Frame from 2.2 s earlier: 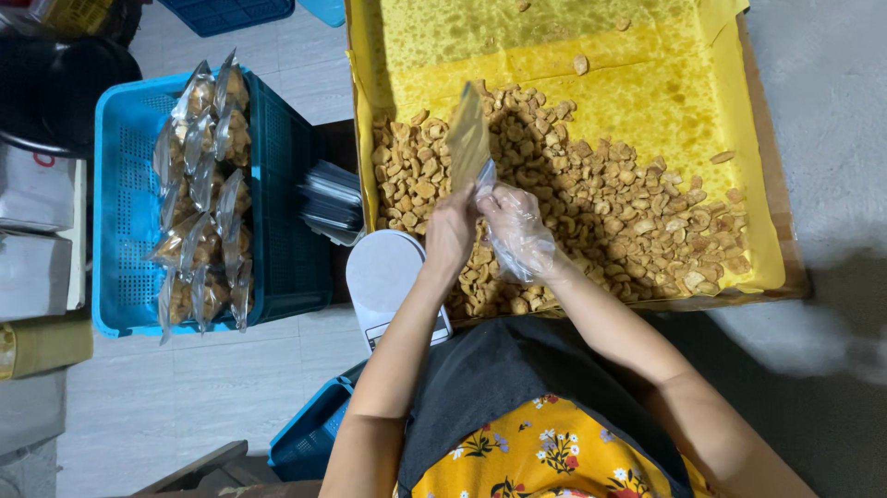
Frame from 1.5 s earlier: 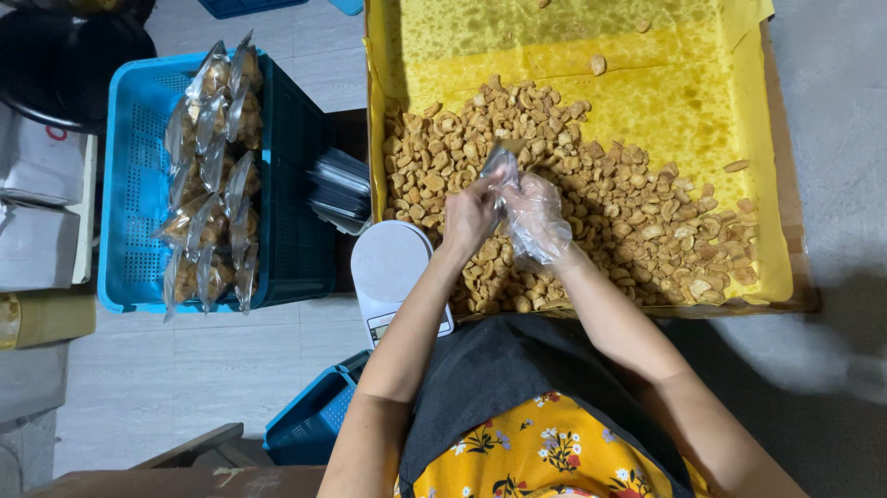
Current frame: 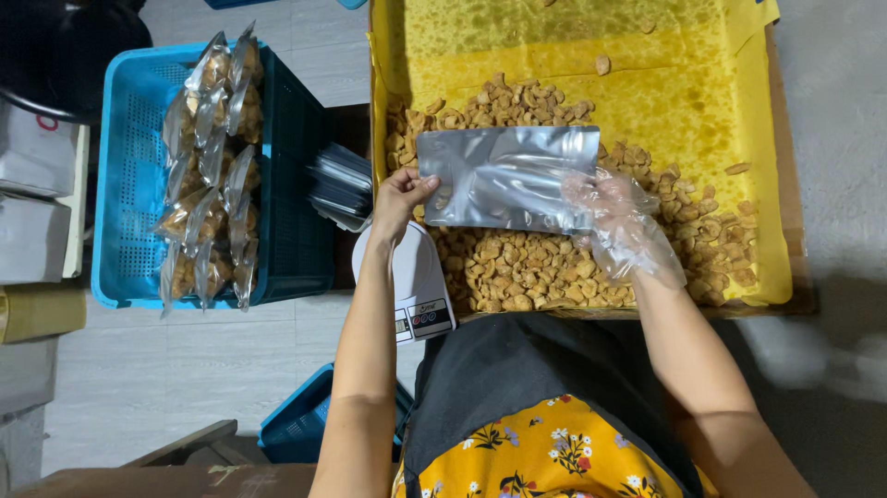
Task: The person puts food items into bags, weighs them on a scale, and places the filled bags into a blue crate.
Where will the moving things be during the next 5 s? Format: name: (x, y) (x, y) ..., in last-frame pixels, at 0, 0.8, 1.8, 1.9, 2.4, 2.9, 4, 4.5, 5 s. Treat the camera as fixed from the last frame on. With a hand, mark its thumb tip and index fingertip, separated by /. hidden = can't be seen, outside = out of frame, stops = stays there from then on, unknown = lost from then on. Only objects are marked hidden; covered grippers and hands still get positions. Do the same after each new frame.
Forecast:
clear and silver zip pouch: (507, 178) (502, 173) (489, 164) (472, 162) (451, 151) (458, 143) (512, 101) (510, 105) (491, 104)
left hand: (435, 178)/(432, 176) (441, 161)/(443, 169) (453, 175)/(488, 137) (443, 181)/(467, 138) (428, 172)/(442, 126) (434, 161)/(450, 116) (498, 86)/(499, 47) (499, 89)/(495, 57) (477, 92)/(474, 60)
right hand: (620, 219)/(567, 174) (620, 222)/(581, 178) (536, 130)/(527, 100) (544, 91)/(550, 61) (477, 136)/(491, 93) (512, 166)/(492, 149) (496, 30)/(497, 5) (500, 47)/(490, 22) (546, 172)/(550, 139)

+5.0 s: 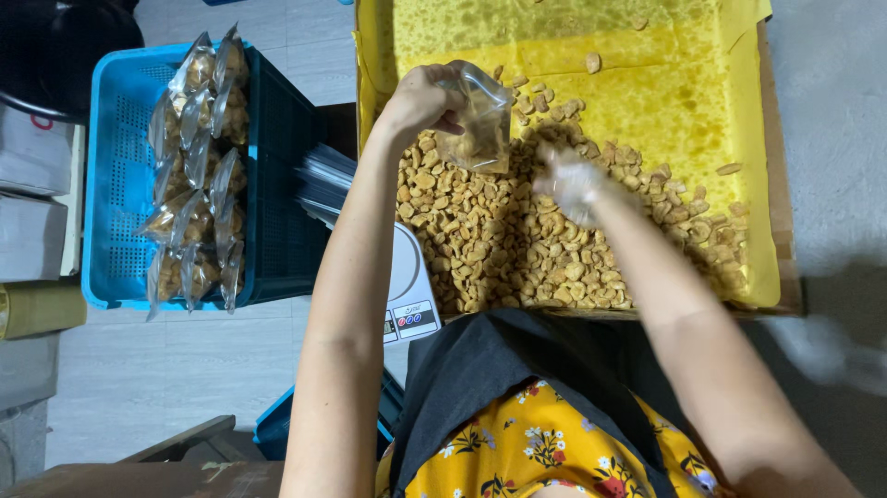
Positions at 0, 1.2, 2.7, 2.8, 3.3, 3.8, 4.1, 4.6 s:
clear and silver zip pouch: (477, 120) (503, 127) (468, 143) (470, 143) (501, 139) (509, 132) (507, 129) (455, 152)
left hand: (461, 110)/(459, 76) (490, 116)/(488, 75) (447, 139)/(448, 97) (449, 139)/(452, 95) (484, 130)/(491, 84) (501, 111)/(506, 67) (490, 112)/(497, 73) (444, 162)/(446, 115)
right hand: (533, 186)/(539, 152) (496, 70)/(485, 56) (556, 240)/(543, 198) (554, 233)/(537, 200) (545, 111)/(524, 84) (493, 42)/(496, 34) (524, 25)/(537, 36) (533, 202)/(523, 156)

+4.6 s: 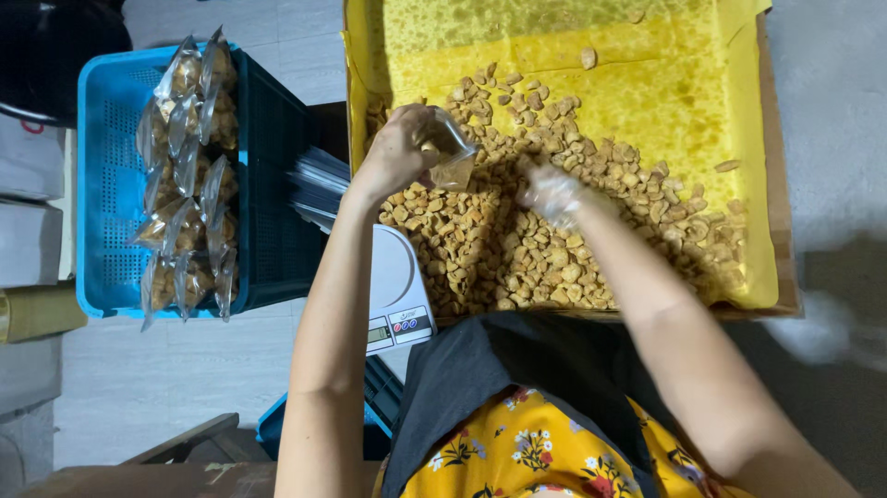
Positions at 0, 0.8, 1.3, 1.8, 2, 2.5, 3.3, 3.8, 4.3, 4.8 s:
clear and silver zip pouch: (448, 149) (460, 153) (488, 152) (494, 153) (492, 152) (489, 158) (506, 167) (537, 177) (536, 173) (519, 169)
left hand: (436, 160)/(438, 112) (437, 155)/(442, 110) (468, 145)/(475, 99) (474, 136)/(479, 96) (475, 137)/(479, 97) (466, 159)/(492, 120) (481, 174)/(503, 134) (512, 166)/(528, 123) (512, 159)/(529, 117) (493, 157)/(514, 121)
right hand: (529, 198)/(518, 151) (547, 214)/(537, 202) (481, 115)/(471, 84) (482, 126)/(470, 103) (496, 126)/(483, 102) (590, 113)/(569, 102) (537, 238)/(533, 234) (548, 144)/(539, 119) (539, 136)/(537, 108) (584, 158)/(590, 130)

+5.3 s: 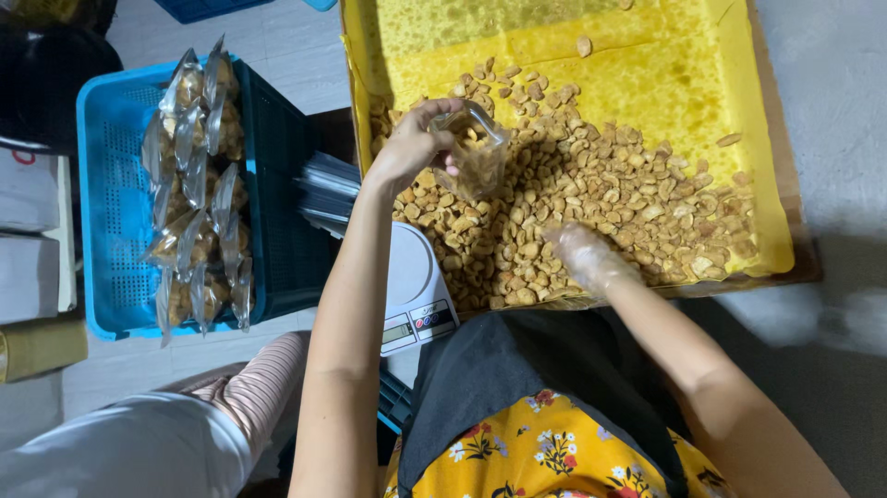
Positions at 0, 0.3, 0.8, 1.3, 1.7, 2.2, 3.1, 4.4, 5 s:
clear and silver zip pouch: (474, 152) (474, 150) (492, 154) (498, 155) (492, 143) (493, 135) (539, 140) (502, 152) (480, 147)
left hand: (451, 144)/(461, 103) (458, 146)/(467, 105) (475, 140)/(477, 113) (480, 144)/(487, 104) (472, 138)/(482, 100) (473, 131)/(483, 96) (518, 134)/(536, 97) (479, 149)/(500, 121) (460, 144)/(474, 116)
right hand: (550, 240)/(543, 228) (541, 160)/(520, 150) (494, 128)/(479, 103) (471, 98)/(479, 62) (509, 222)/(504, 195) (514, 249)/(508, 245) (555, 102)/(548, 77) (587, 244)/(586, 229) (587, 250)/(588, 232)

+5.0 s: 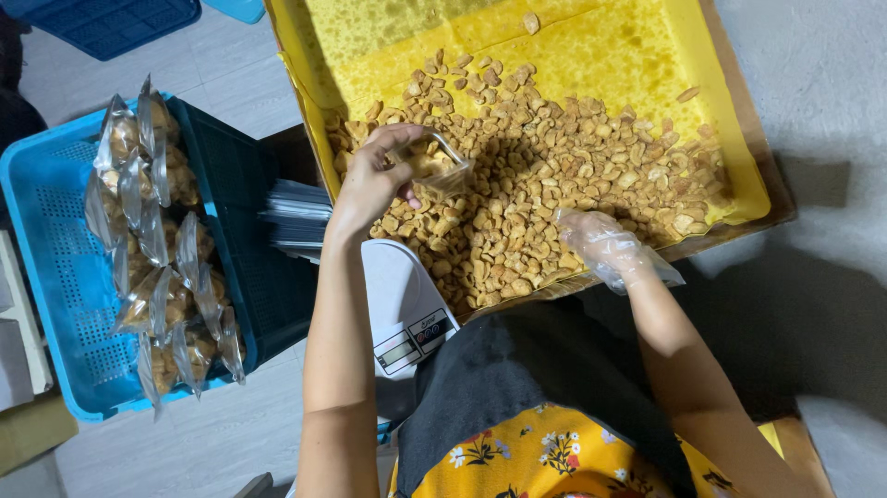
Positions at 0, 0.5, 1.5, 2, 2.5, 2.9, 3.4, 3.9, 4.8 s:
clear and silver zip pouch: (437, 166) (432, 173) (456, 152) (469, 156) (459, 161) (455, 173) (441, 193) (420, 192) (421, 197)
left hand: (416, 167)/(424, 134) (406, 183)/(416, 144) (438, 159)/(444, 120) (443, 161)/(457, 120) (439, 171)/(450, 134) (436, 184)/(446, 146) (419, 203)/(430, 162) (394, 211)/(405, 163) (397, 213)/(408, 172)
right hand: (563, 238)/(561, 219) (574, 225)/(569, 206) (491, 187)/(492, 179) (479, 120)/(481, 97) (477, 133)/(475, 121) (473, 157)/(467, 137) (449, 162)/(444, 143) (484, 165)/(474, 160) (477, 208)/(475, 202)

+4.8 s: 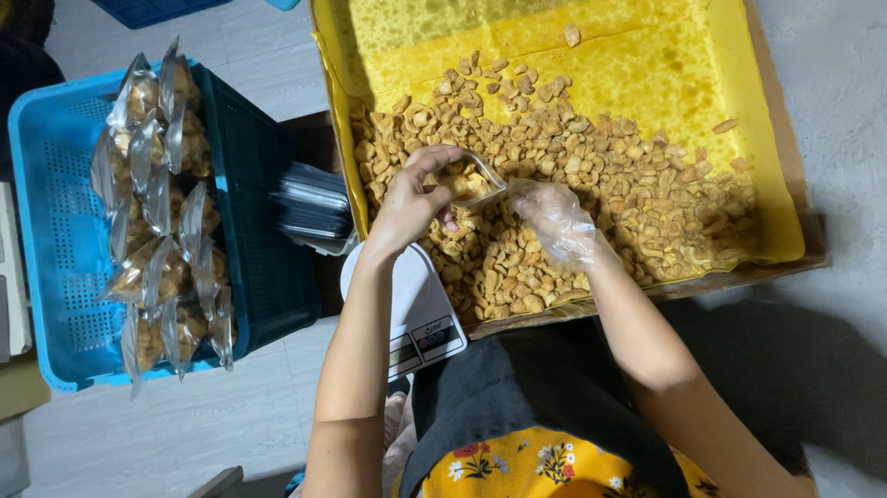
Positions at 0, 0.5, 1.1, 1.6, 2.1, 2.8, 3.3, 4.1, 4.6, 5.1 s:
clear and silver zip pouch: (471, 183) (469, 178) (462, 172) (466, 173) (467, 175) (448, 158) (455, 178) (464, 173) (489, 193) (511, 230)
left hand: (445, 196)/(463, 156) (446, 191)/(461, 151) (448, 185)/(460, 148) (483, 215)/(462, 185) (447, 149)/(444, 149) (433, 114)/(421, 129) (457, 183)/(449, 171) (462, 200)/(452, 190) (464, 151)/(448, 163) (488, 146)/(464, 161)
right hand: (515, 206)/(512, 201) (508, 201)/(495, 191) (478, 162)/(479, 134) (476, 156)/(467, 135) (485, 132)/(477, 107) (567, 217)/(550, 199) (507, 192)/(506, 182) (478, 147)/(468, 136) (521, 147)/(511, 107) (507, 166)/(508, 143)

